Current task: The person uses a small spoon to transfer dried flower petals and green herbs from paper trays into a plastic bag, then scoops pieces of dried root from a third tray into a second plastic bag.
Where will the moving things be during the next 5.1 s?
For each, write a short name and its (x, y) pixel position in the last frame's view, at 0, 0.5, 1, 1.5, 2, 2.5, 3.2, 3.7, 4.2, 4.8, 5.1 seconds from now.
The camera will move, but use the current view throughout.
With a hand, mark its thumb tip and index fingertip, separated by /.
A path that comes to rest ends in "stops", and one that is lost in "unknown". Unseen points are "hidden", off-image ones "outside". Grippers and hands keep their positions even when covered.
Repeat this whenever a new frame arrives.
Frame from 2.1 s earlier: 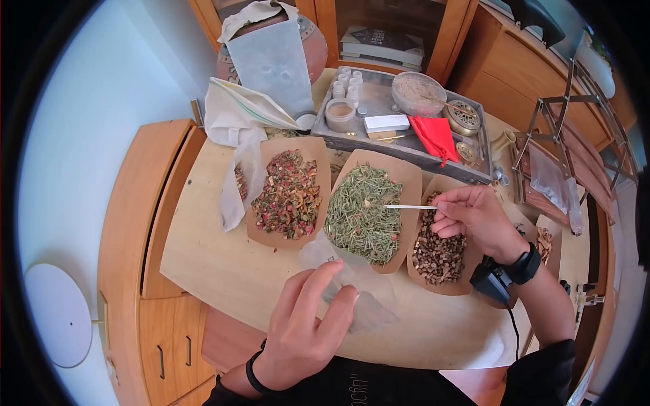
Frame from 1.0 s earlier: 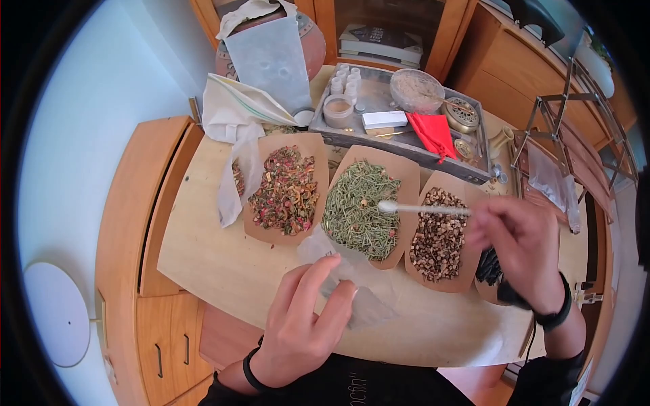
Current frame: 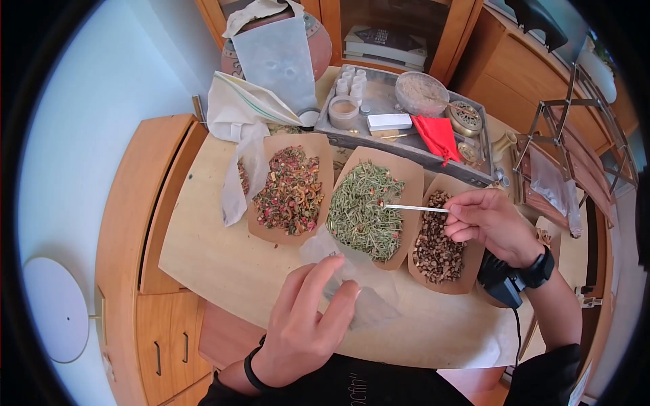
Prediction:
small white spoon: (414, 208) (407, 259) (418, 212) (414, 209) (410, 270) (425, 195) (415, 205) (406, 269) (422, 206) (414, 212) (420, 215)
right hand: (455, 206)/(446, 208) (466, 247)/(455, 247) (451, 204)/(444, 206) (451, 207)/(443, 209) (466, 254)/(456, 254) (463, 195)/(457, 194) (452, 203)/(444, 205) (459, 256)/(450, 257) (458, 201)/(451, 201) (450, 209)/(442, 212) (463, 211)/(454, 213)

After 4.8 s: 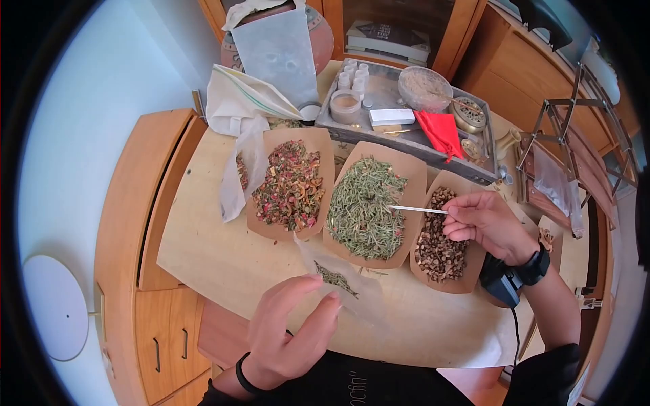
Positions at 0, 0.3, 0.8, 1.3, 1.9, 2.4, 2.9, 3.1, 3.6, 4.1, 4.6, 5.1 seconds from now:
small white spoon: (416, 209) (424, 212) (406, 264) (419, 200) (412, 201) (409, 256) (411, 196) (405, 199) (417, 212) (421, 229) (389, 223) (422, 203)
translucent plastic bag: (340, 282) (347, 279) (352, 275) (346, 279) (353, 275) (353, 274) (353, 274) (349, 273) (351, 273) (351, 274) (347, 285) (346, 283)
left hand: (319, 305)/(329, 295) (330, 304)/(340, 292) (334, 298)/(344, 288) (330, 303)/(341, 293) (344, 296)/(350, 277) (347, 290)/(354, 277) (343, 297)/(352, 277) (342, 296)/(349, 276) (345, 290)/(353, 278) (344, 297)/(350, 279) (333, 302)/(341, 294) (333, 302)/(342, 292)
right hand: (453, 206)/(445, 210) (467, 209)/(457, 211) (473, 255)/(461, 254) (458, 196)/(451, 196) (454, 201)/(444, 203) (467, 245)/(456, 242) (445, 192)/(438, 194) (435, 193)/(428, 195) (462, 209)/(451, 211) (477, 239)/(467, 231) (442, 240)/(430, 218) (469, 205)/(462, 201)

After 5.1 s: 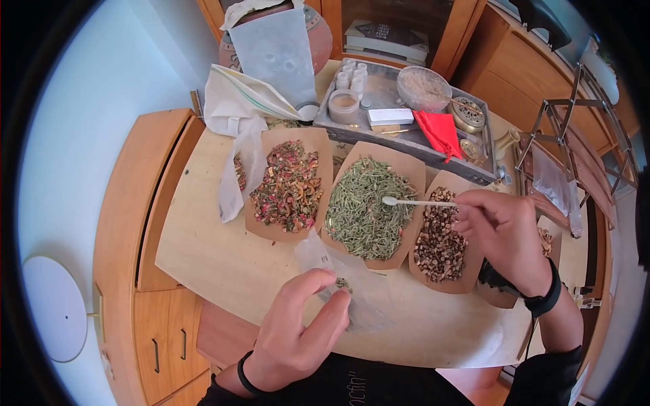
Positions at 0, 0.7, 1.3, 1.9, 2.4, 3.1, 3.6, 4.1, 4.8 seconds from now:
small white spoon: (420, 203) (423, 200) (417, 208) (434, 189) (412, 199) (415, 217) (432, 192) (410, 208) (407, 259)
translucent plastic bag: (344, 284) (337, 282) (340, 277) (343, 276) stops
left hand: (332, 303)/(341, 293) (332, 305)/(341, 282) (335, 299)/(343, 278) stops
right hand: (468, 206)/(461, 202) (451, 194)/(444, 197) (464, 205)/(455, 207) (481, 199)/(472, 193) (440, 196)/(434, 199) (463, 211)/(452, 214) (481, 198)/(471, 195) (439, 201)/(431, 204) (461, 245)/(452, 245)

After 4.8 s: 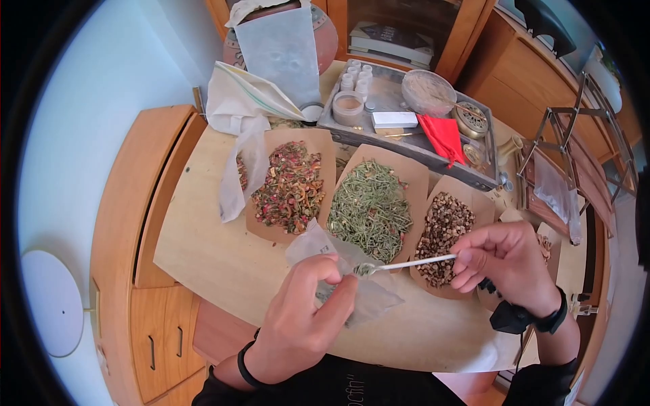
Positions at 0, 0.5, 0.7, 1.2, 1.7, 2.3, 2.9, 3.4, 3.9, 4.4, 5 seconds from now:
small white spoon: (408, 264) (396, 244) (381, 239) (419, 223) (427, 223) (416, 229) (413, 223) (397, 260) (438, 195) (414, 208) (414, 205)
translucent plastic bag: (345, 276) (339, 292) (334, 296) (335, 291) (329, 287) (335, 278) (341, 273) stops
left hand: (338, 297)/(348, 279) (328, 316)/(341, 309) (315, 322)/(330, 318) (315, 312)/(331, 312) (311, 306)/(323, 305) (325, 301)/(333, 289) (331, 298)/(339, 282) (331, 294)/(347, 283) (331, 295)/(339, 283) (330, 296)/(339, 284) (335, 295)/(349, 287)
right hand: (463, 251)/(454, 251) (458, 270)/(445, 245) (437, 267)/(428, 244) (466, 248)/(464, 234) (459, 234)/(455, 230) (444, 232)/(435, 234) (454, 228)/(443, 229) (456, 263)/(447, 262) (483, 212)/(477, 206) (442, 205)/(434, 209) (460, 208)/(449, 210)

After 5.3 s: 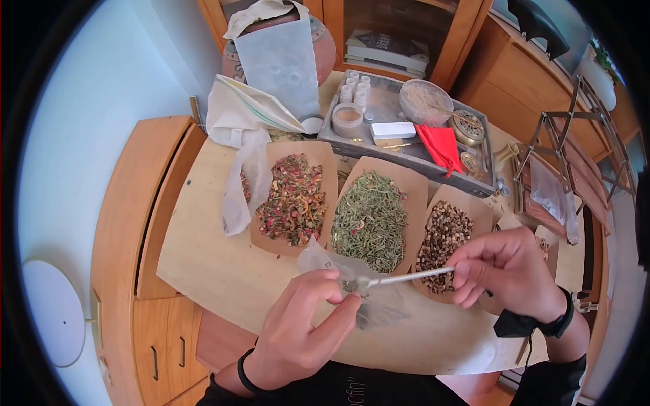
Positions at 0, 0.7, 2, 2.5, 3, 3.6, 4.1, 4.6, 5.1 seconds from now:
small white spoon: (406, 277) (409, 211) (432, 207) (408, 221) (416, 238) (432, 217) (418, 226) (417, 229) (436, 216)
right hand: (461, 262)/(451, 264) (441, 207)/(434, 210) (469, 208)/(462, 210) (438, 218)/(431, 221) (462, 231)/(453, 234) (473, 216)/(465, 218) (447, 221)/(440, 224) (465, 223)/(455, 226) (485, 221)/(476, 221)

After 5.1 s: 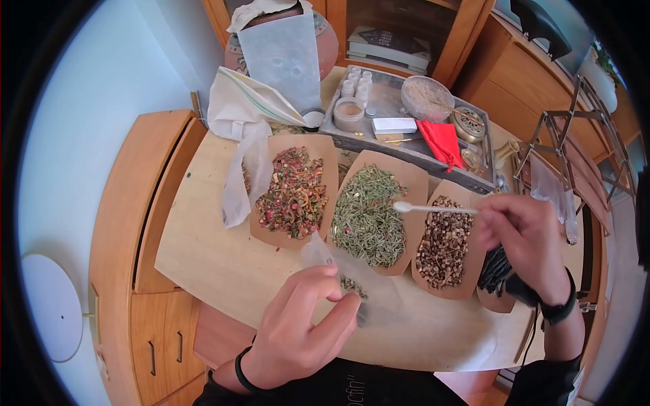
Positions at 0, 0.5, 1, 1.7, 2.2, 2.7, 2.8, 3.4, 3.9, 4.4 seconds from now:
small white spoon: (437, 209) (410, 218) (422, 220) (431, 200) (408, 211) (420, 234) (414, 249) (431, 207) (411, 222) (418, 227)
left hand: (342, 307)/(352, 296) (332, 304)/(346, 298) (342, 301)/(350, 287) (341, 304)/(349, 290) (337, 302)/(347, 290) (341, 298)/(349, 283) (343, 296)/(353, 284) (339, 301)/(349, 295) stops
right hand: (486, 215)/(476, 215) (437, 213)/(430, 215) (461, 216)/(451, 219) (469, 200)/(461, 202) (437, 208)/(430, 212) (465, 225)/(455, 229) (460, 238)/(450, 241) (469, 204)/(462, 204) (438, 218)/(431, 221) (464, 220)/(453, 223)

